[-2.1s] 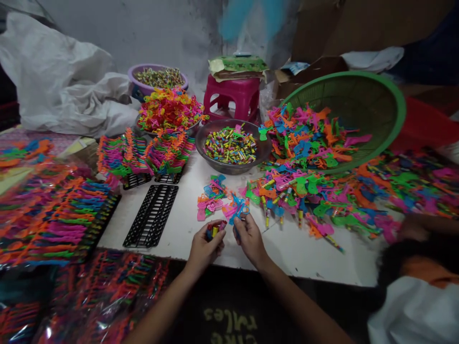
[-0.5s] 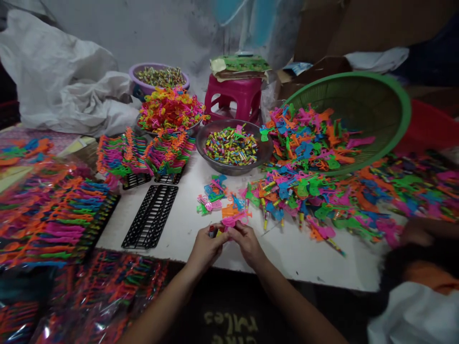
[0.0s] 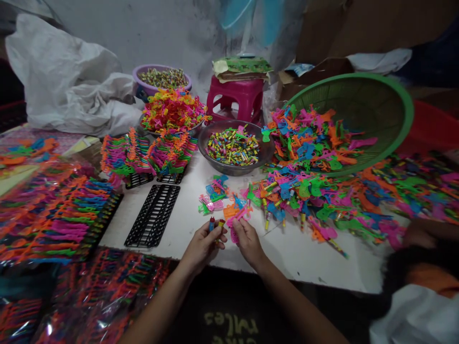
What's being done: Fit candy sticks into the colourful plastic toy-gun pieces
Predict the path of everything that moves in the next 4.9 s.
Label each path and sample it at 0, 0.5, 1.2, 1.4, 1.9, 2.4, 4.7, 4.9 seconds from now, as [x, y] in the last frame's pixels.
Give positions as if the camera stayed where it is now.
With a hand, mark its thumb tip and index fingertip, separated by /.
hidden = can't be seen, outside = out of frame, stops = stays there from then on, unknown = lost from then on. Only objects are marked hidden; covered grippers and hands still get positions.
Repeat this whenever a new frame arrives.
pink and green toy gun: hidden [206, 205] [218, 212] [220, 216] [230, 213] hidden hidden hidden
handful of candy sticks: [214, 226] [218, 235] [198, 212] [199, 218] [220, 225] hidden hidden hidden
left hand: [223, 228]/[225, 224] [228, 236]/[231, 230] [207, 214]/[206, 216] [207, 218]/[209, 215] [223, 229]/[226, 224] [222, 221]/[222, 214] [214, 228]/[201, 207] [217, 220]/[205, 201]
right hand: [233, 221]/[232, 231] [230, 222]/[229, 233] [222, 218]/[221, 209] [220, 221]/[226, 229] [227, 219]/[230, 230] [322, 188]/[321, 197] [245, 189]/[237, 177] [280, 152]/[278, 147]

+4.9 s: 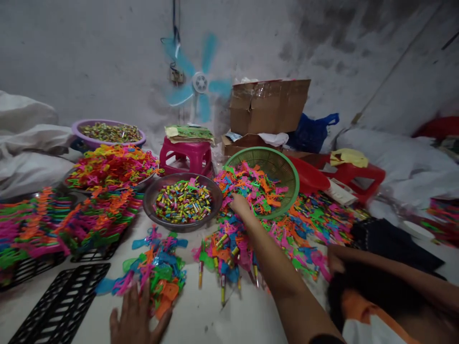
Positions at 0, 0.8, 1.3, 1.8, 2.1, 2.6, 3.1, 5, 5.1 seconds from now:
left hand: [162, 307]/[146, 279] [161, 301]/[143, 275] [167, 324]/[161, 296] [166, 314]/[157, 288] [165, 314]/[157, 289] [166, 318]/[156, 294] [168, 322]/[164, 294] unknown
right hand: [227, 204]/[225, 199] [245, 189]/[242, 187] [176, 282]/[174, 260] [224, 207]/[225, 203] [228, 201]/[229, 201] [233, 214]/[232, 212] [209, 266]/[205, 258] [296, 185]/[295, 187] [302, 184]/[301, 185]

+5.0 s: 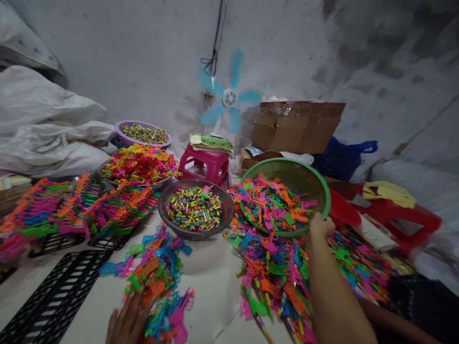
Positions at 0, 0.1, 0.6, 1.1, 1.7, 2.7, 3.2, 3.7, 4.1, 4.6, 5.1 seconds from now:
orange toy-gun piece: hidden hidden hidden hidden [152, 331] [26, 264] outside hidden hidden hidden hidden
pink and blue toy gun: [179, 316] [179, 316] [179, 316] [179, 316] [192, 298] hidden hidden hidden [208, 295] stops
right hand: [318, 213]/[316, 215] [324, 213]/[323, 215] [323, 224]/[322, 225] [259, 237]/[254, 231] [191, 306]/[192, 284] unknown

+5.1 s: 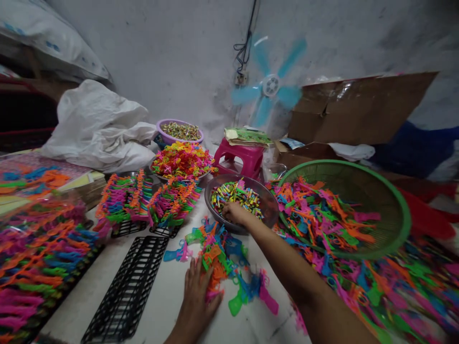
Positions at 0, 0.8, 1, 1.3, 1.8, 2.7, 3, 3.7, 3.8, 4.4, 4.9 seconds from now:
pink and blue toy gun: [265, 292] [266, 293] [266, 293] [267, 293] [269, 294] [247, 304] [254, 311] [293, 296] stops
green and blue toy gun: [240, 295] [240, 295] [240, 295] [240, 295] [240, 295] [240, 295] [240, 295] [240, 303] [240, 305] [248, 304] [245, 308]
handful of candy sticks: [227, 211] [218, 305] [221, 308] [216, 317] [216, 315] [218, 326] [232, 331] [220, 319] [218, 316] [221, 322] [220, 325]
left hand: [214, 288]/[214, 268] [236, 313]/[240, 305] [233, 315]/[237, 318] [229, 314]/[230, 313] [230, 317]/[229, 305] [236, 325]/[233, 310] [244, 332]/[244, 320] [232, 315]/[232, 305] [233, 312]/[233, 302] [238, 323]/[233, 306] [235, 322]/[234, 312]
right hand: [227, 217]/[221, 218] [227, 294]/[220, 287] [237, 286]/[232, 278] [262, 286]/[260, 283] [260, 299]/[271, 283] [244, 306]/[257, 279] [256, 304]/[267, 280] [239, 298]/[241, 300] [245, 301]/[242, 301] [245, 295]/[241, 305] [242, 302]/[240, 313]

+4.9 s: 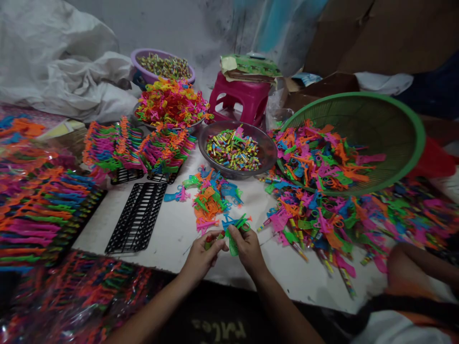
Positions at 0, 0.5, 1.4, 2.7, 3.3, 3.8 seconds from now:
green and blue toy gun: [234, 230] [266, 219] hidden hidden hidden hidden
orange and pink toy gun: [205, 219] [204, 216] [219, 232] [246, 210] hidden hidden
left hand: [225, 238]/[225, 233] [217, 234]/[218, 223] [216, 226]/[215, 231] [226, 237]/[226, 225] [214, 223]/[215, 208] [213, 221]/[216, 212]
right hand: [231, 225]/[229, 233] [266, 214]/[270, 219] [228, 233]/[221, 228] [254, 216]/[251, 216] [230, 169]/[229, 166] [240, 163]/[236, 162]

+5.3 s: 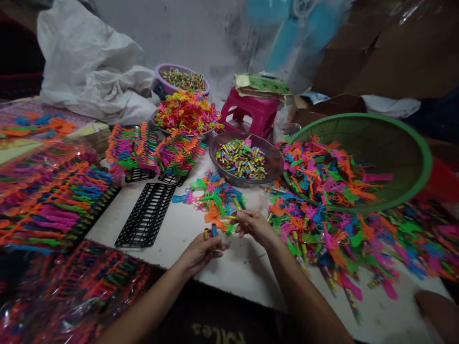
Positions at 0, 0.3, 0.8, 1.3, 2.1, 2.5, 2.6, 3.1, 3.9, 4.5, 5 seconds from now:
handful of candy sticks: [213, 232] [212, 234] [210, 234] [203, 231] [212, 236] [212, 237] [212, 237] [215, 236] [215, 228] [212, 234] [212, 236]
orange and green toy gun: hidden hidden [226, 226] [225, 228] [238, 227] [240, 229] [238, 228] [268, 220] hidden hidden hidden
left hand: [223, 236]/[221, 237] [214, 228]/[218, 233] [221, 239]/[222, 235] [214, 232]/[211, 231] [225, 239]/[223, 233] [224, 242]/[223, 238] [224, 242]/[224, 238] [225, 237]/[225, 234] [226, 230]/[227, 226] [226, 236]/[221, 228] [226, 239]/[226, 246]
right hand: [236, 214]/[232, 218] [231, 227]/[228, 235] [225, 238]/[226, 247] [230, 224]/[235, 229] [237, 224]/[239, 237] [236, 227]/[237, 240] [237, 227]/[238, 241] [270, 219]/[270, 228] [245, 228]/[237, 226] [236, 224]/[238, 232] [234, 228]/[234, 233]

